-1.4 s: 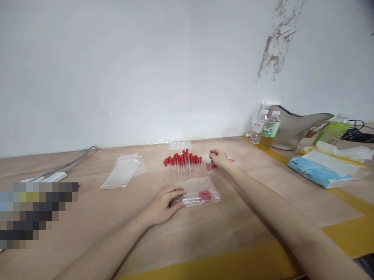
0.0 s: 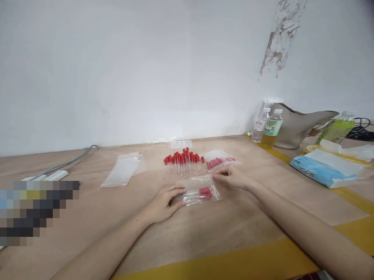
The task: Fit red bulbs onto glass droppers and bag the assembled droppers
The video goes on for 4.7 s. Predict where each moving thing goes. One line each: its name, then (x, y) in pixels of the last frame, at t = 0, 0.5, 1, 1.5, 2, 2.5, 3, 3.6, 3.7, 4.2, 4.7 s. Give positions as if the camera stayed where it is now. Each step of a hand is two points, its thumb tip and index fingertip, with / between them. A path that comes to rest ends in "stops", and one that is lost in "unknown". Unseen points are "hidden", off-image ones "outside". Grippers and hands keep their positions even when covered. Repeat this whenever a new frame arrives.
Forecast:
glass dropper with red bulb: (204, 164) (202, 164) (221, 160) (226, 173) (224, 174) (222, 177) (227, 173) (204, 184) (198, 186) (196, 187) (194, 186)
right hand: (214, 176)/(214, 180) (203, 166)/(203, 164) (218, 157)/(221, 154) (221, 172)/(228, 163) (220, 172)/(227, 167) (219, 176)/(224, 170) (224, 169)/(230, 170) (210, 185)/(206, 180) (210, 186)/(205, 179) (200, 161)/(201, 161) (194, 157)/(195, 156)

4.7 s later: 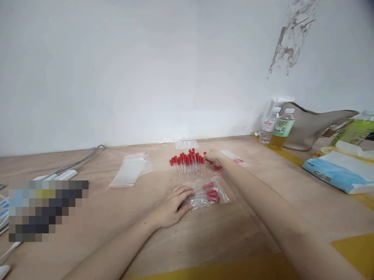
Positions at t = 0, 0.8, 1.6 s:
glass dropper with red bulb: (212, 165) (222, 176) (206, 184)
right hand: (201, 157)/(201, 156) (224, 175)/(225, 171) (217, 186)/(216, 182)

